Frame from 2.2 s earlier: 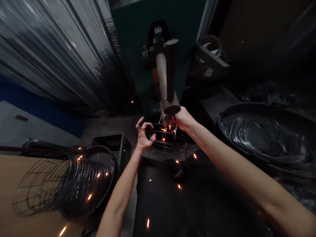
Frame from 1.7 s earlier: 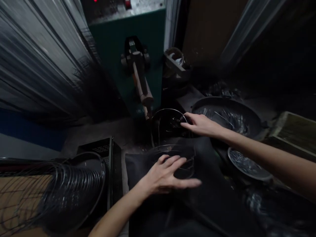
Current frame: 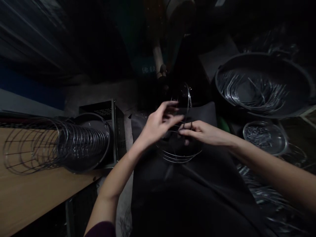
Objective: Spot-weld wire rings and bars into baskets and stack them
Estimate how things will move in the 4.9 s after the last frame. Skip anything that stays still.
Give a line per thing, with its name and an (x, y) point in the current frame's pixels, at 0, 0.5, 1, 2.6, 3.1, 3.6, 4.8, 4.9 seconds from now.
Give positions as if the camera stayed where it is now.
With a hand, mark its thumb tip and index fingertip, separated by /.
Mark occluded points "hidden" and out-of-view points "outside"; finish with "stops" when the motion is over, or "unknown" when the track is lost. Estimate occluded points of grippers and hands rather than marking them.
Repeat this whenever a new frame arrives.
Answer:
round wire basket with handles: (180, 142) (178, 133) (171, 100) (163, 91) (162, 91) (165, 92) (192, 179) (190, 177)
left hand: (184, 127)/(182, 117) (170, 137)/(172, 117) (163, 107)/(157, 88) (151, 91)/(139, 75) unknown
right hand: (180, 132)/(179, 138) (174, 113)/(180, 112) (173, 69)/(176, 72) (159, 54)/(169, 54) (158, 55)/(167, 55) unknown

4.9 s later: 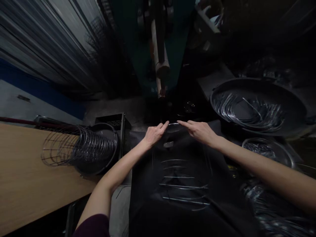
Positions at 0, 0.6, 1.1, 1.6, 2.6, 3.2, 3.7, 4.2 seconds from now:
round wire basket with handles: (183, 182) (179, 164) (176, 155) (176, 155) (178, 160) (164, 143) (159, 116) (151, 116)
left hand: (161, 130)/(167, 122) (154, 106)/(157, 104) (154, 99)/(157, 99) (155, 99)/(156, 100) (150, 107)/(153, 107) (139, 135)/(141, 137) (142, 114)/(146, 117) (136, 113)/(143, 115)
right hand: (187, 127)/(178, 121) (175, 104)/(166, 100) (176, 97)/(168, 95) (174, 97)/(169, 95) (184, 106)/(184, 112) (213, 106)/(203, 107) (250, 149)/(247, 146) unknown

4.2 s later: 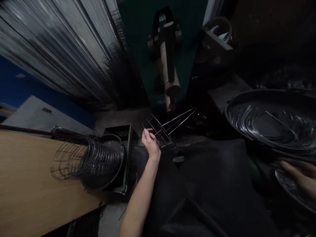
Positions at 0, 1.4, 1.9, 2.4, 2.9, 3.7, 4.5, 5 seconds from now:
round wire basket with handles: (160, 132) (155, 128) (156, 128) (152, 128) (163, 141) (166, 134) (154, 131) (154, 129)
small wire clip: hidden hidden hidden hidden hidden hidden (185, 120) (174, 115)
left hand: (145, 129)/(151, 131) (138, 124)/(145, 128) (139, 122)/(144, 125) (137, 125)/(143, 128) (150, 148)/(153, 145) (150, 132)/(155, 135) (140, 132)/(145, 135) (139, 129)/(145, 132)

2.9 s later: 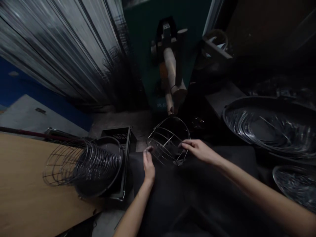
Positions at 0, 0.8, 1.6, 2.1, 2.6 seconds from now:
round wire basket with handles: (167, 143) (170, 136) (158, 133) stops
small wire clip: hidden hidden (189, 122) (179, 117) (179, 116)
left hand: (153, 150)/(155, 147) (155, 133)/(158, 137) (143, 133)/(149, 136) (143, 130)/(147, 134) (142, 128)/(147, 133)
right hand: (181, 144)/(180, 147) (285, 182)/(302, 193) (188, 123)/(191, 125) (180, 119)/(183, 119) (178, 118)/(182, 118)

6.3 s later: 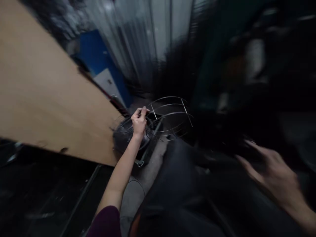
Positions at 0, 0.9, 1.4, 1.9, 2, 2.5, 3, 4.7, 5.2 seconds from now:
round wire basket frame: (169, 117) (224, 161) (217, 159) (217, 159) (217, 159) (228, 163) (230, 136) (240, 122) (240, 122)
curved wire handle: hidden hidden hidden outside outside (241, 131) (241, 118) (246, 114) (246, 114)
left hand: (144, 108)/(147, 113) (222, 142)/(215, 146) (217, 134)/(216, 134) outside outside (223, 162)/(219, 137) (228, 131)/(227, 110) unknown
right hand: (243, 155)/(258, 135) outside outside outside outside (244, 124)/(244, 127) (250, 102)/(250, 103) outside outside

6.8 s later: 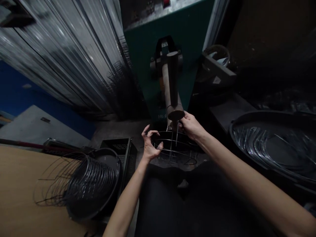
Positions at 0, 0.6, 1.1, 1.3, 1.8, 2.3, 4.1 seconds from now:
round wire basket frame: (174, 147) (172, 143) (186, 166) (194, 189) outside (205, 223) (195, 213)
curved wire handle: hidden hidden (184, 134) (184, 147) (182, 155) (173, 158) (198, 166)
curved wire handle: (177, 132) (186, 134) (194, 137) (208, 134) (189, 161) (179, 162) (211, 168)
right hand: (173, 112)/(176, 114) (172, 115)/(176, 116) (191, 116)/(191, 120) (206, 150)/(213, 153) (201, 161)/(198, 161) (177, 154)/(174, 154) (204, 218)/(193, 203)

